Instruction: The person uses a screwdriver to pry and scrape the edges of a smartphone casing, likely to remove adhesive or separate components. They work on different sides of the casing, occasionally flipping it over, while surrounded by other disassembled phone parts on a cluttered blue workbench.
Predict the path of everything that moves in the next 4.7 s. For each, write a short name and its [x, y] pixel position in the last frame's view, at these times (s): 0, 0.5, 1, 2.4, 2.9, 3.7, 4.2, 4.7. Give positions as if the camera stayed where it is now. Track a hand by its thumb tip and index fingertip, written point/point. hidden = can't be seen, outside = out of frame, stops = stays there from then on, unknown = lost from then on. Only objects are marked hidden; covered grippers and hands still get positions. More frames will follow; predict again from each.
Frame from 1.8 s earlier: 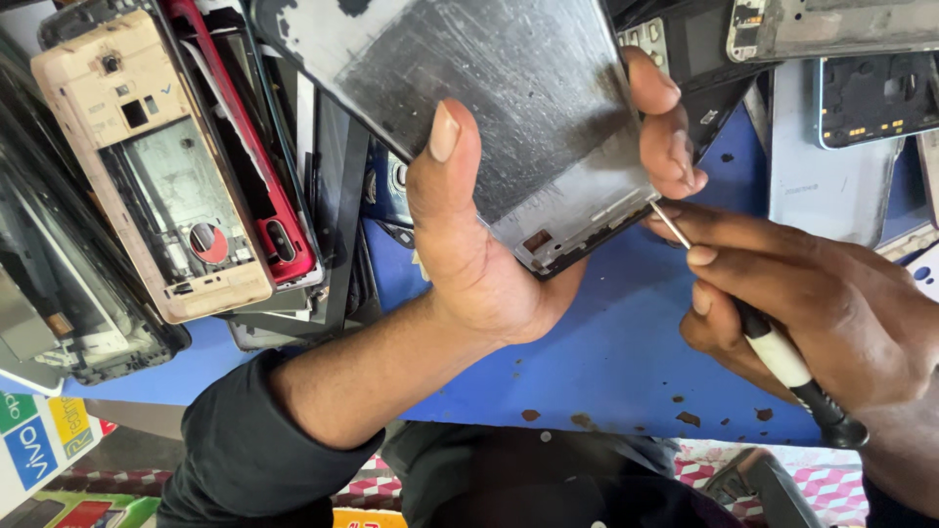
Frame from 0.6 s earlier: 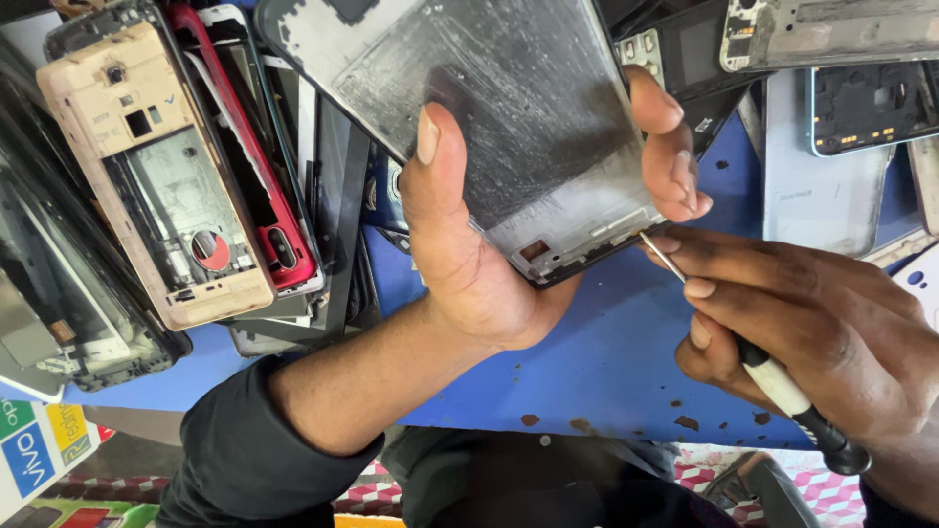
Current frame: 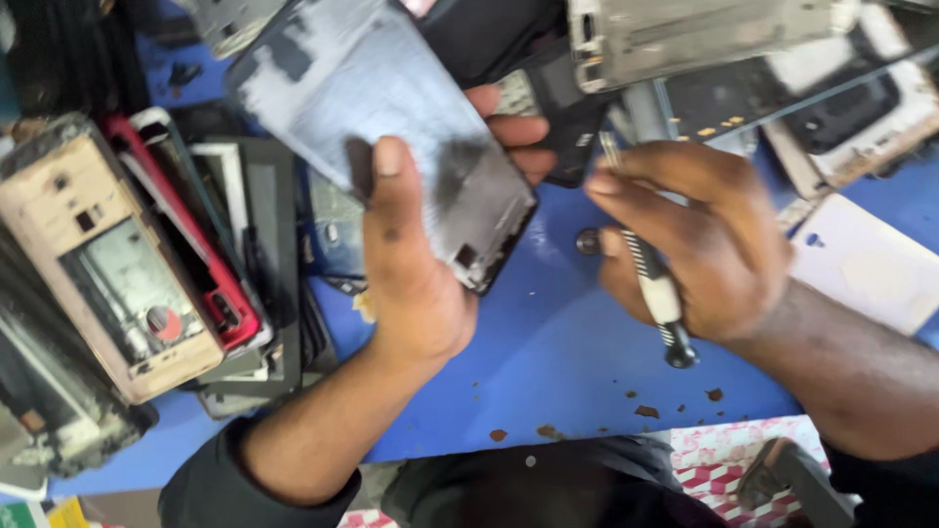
black and silver smartphone casing: [384, 132] [493, 239] [540, 250] [440, 207] [440, 154] [433, 155] [491, 193] [512, 246]
black and white screwdriver: [648, 264] [733, 343] [711, 286] [641, 241] [815, 294] [718, 221] [783, 203] [704, 244]
left hand: [378, 146]/[488, 115] [482, 289]/[541, 204] [525, 292]/[518, 213] [521, 222]/[476, 126] [496, 189]/[424, 68] [493, 169]/[455, 79] [517, 176]/[497, 92] [544, 159]/[522, 105]
right hand: [608, 220]/[616, 191] [675, 296]/[718, 255] [686, 267]/[742, 206] [621, 222]/[628, 192] [741, 269]/[704, 130] [640, 167]/[671, 156] [747, 198]/[757, 172] [692, 228]/[684, 213]

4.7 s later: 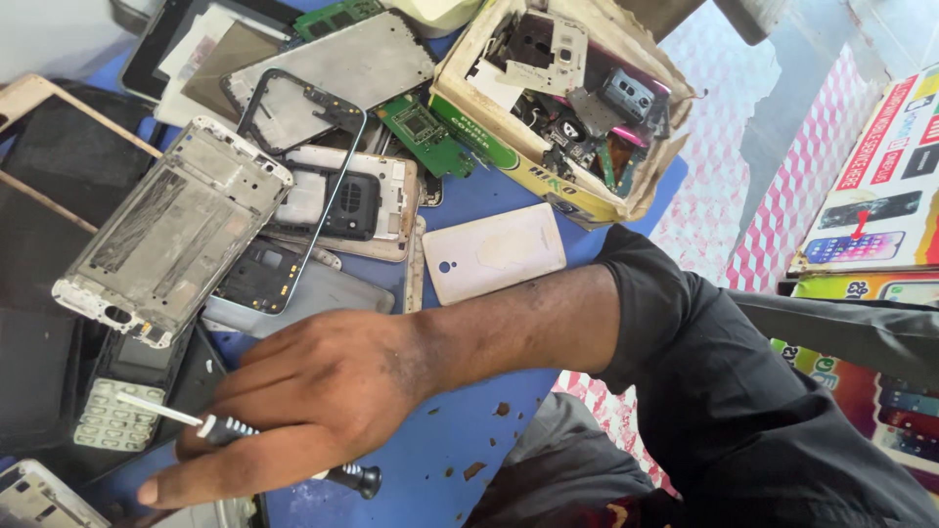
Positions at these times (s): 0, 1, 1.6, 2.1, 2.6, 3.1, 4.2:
black and silver smartphone casing: [198, 518] hidden [112, 484] [133, 494] [193, 493] outside outside
black and white screwdriver: [257, 440] [260, 403] [269, 449] [259, 416] [304, 399] [301, 406] [300, 433]
left hand: [151, 445]/[110, 415] [210, 391]/[195, 375] [209, 415]/[211, 398] [188, 428]/[205, 413] [227, 434]/[248, 420] [195, 495]/[230, 477] [190, 468]/[193, 442]
right hand: [252, 427]/[180, 469] [273, 431]/[214, 413] [280, 487]/[208, 472] [276, 414]/[203, 442] [318, 382]/[251, 431] [255, 433]/[191, 430] [270, 427]/[225, 420]

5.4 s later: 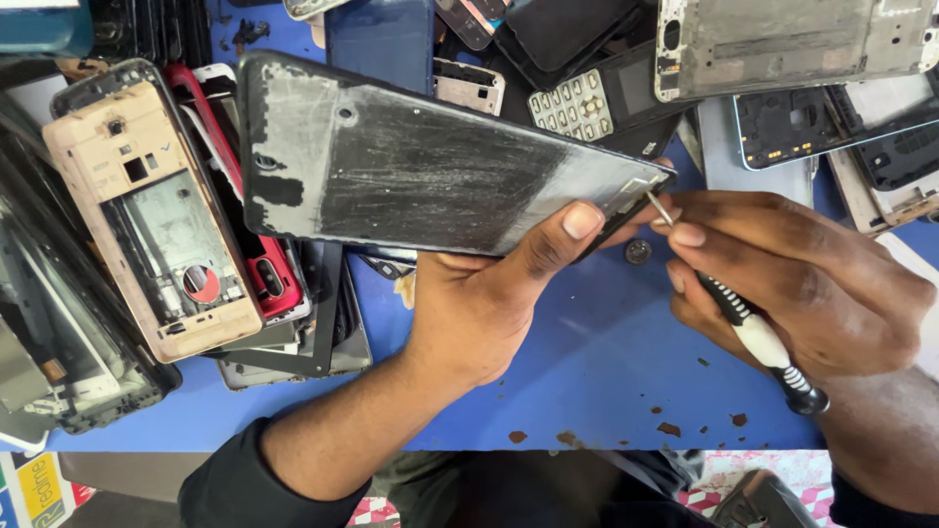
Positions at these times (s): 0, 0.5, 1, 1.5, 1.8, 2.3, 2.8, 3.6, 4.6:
black and silver smartphone casing: [437, 164] [428, 183] [425, 151] [434, 158] [424, 171] [448, 148] [453, 143] [449, 159] [448, 165]
black and white screwdriver: [738, 312] [722, 316] [730, 325] [736, 318] [747, 334] [739, 322] [734, 321] [739, 329] [746, 322]
left hand: [582, 222]/[587, 200] [569, 224]/[587, 200] [562, 206]/[582, 181] [573, 216]/[582, 184] [571, 226]/[580, 195] [571, 203]/[578, 176] [577, 206]/[587, 174] [572, 214]/[582, 188] [578, 222]/[584, 194]
right hand: [667, 244]/[694, 215] [635, 258]/[653, 224] [644, 258]/[662, 231] [650, 248]/[679, 220] [657, 260]/[675, 236] [656, 253]/[668, 224] [652, 262]/[665, 237] [654, 268]/[669, 245] [666, 253]/[676, 229]

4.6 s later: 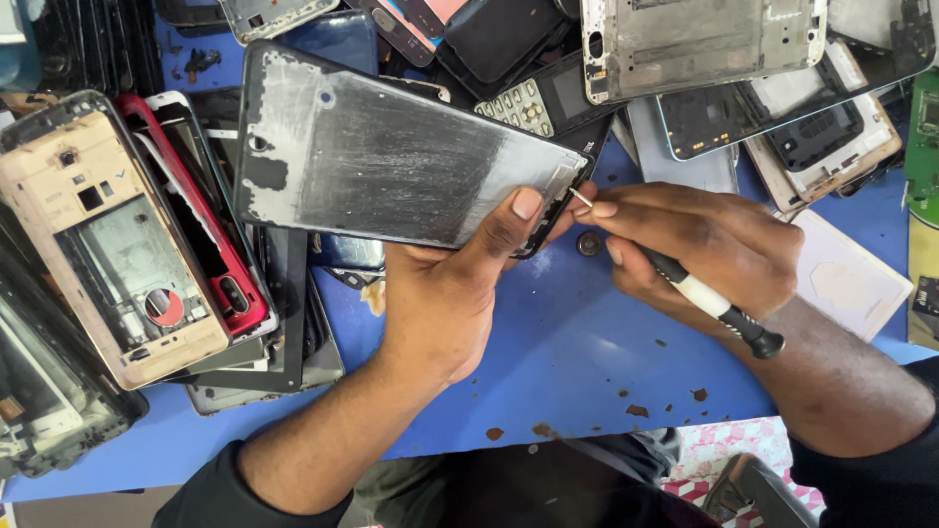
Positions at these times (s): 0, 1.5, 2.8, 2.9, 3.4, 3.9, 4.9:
black and white screwdriver: [681, 279] [679, 294] [691, 286] [705, 280] [684, 296] stops
right hand: [610, 227]/[612, 201] [601, 248]/[607, 224] [614, 245]/[620, 222] [615, 209]/[613, 187] [606, 251]/[612, 227] [603, 253]/[608, 221] [606, 248]/[610, 217]

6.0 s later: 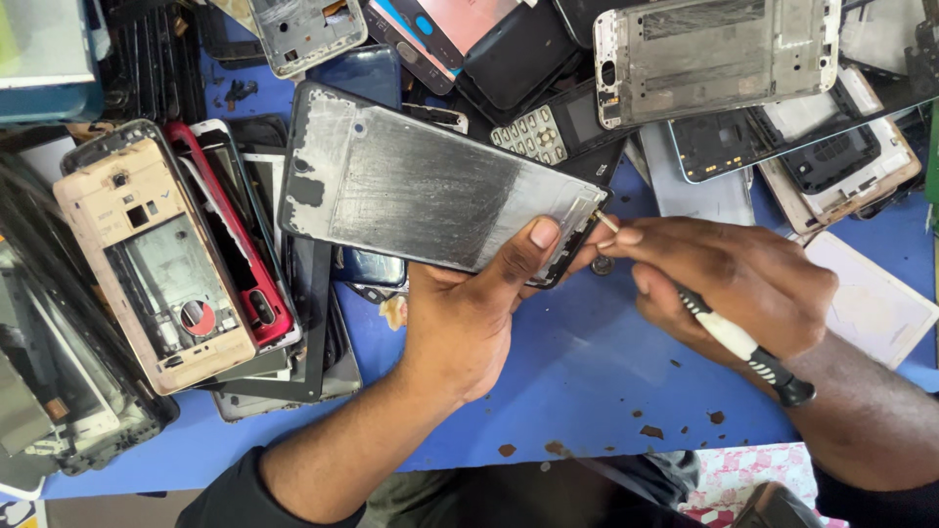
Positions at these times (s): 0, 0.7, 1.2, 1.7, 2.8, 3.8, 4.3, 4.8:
black and silver smartphone casing: [436, 188] [437, 191] [442, 191] [439, 202] stops
black and white screwdriver: [704, 314] [703, 326] [704, 323] [710, 323] [716, 335] [706, 324] [710, 321] [720, 342]
left hand: [548, 227]/[563, 205] [546, 231]/[556, 206] [551, 230]/[566, 208] [553, 238]/[573, 217] [549, 244]/[562, 219] [546, 243]/[557, 219] [549, 248]/[566, 226] [551, 245]/[569, 218]
right hand: [630, 262]/[640, 234] [621, 279]/[629, 253] [624, 265]/[630, 237] [630, 274]/[637, 243] [634, 286]/[635, 254] [620, 273]/[627, 239] [635, 274]/[638, 245] [623, 309]/[634, 255]

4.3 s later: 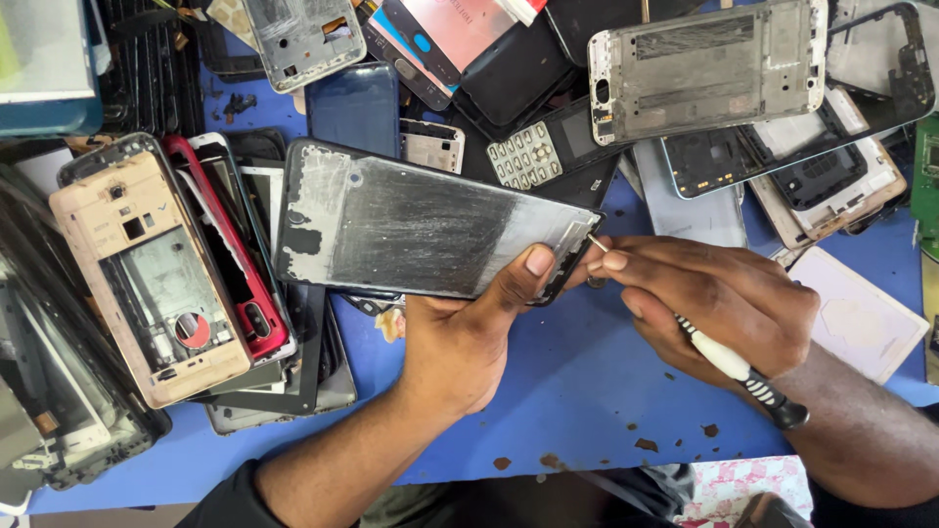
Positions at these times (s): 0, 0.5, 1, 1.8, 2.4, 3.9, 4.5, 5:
black and white screwdriver: [698, 337] [708, 359] [704, 347] [704, 342] [706, 334] [718, 348] [730, 357] [723, 361]
right hand: [625, 289]/[627, 261] [612, 324]/[623, 272] [621, 293]/[628, 263] [623, 294]/[629, 264] [619, 285]/[623, 252] [646, 276]/[637, 248] [646, 281]/[641, 260] [646, 298]/[638, 279]

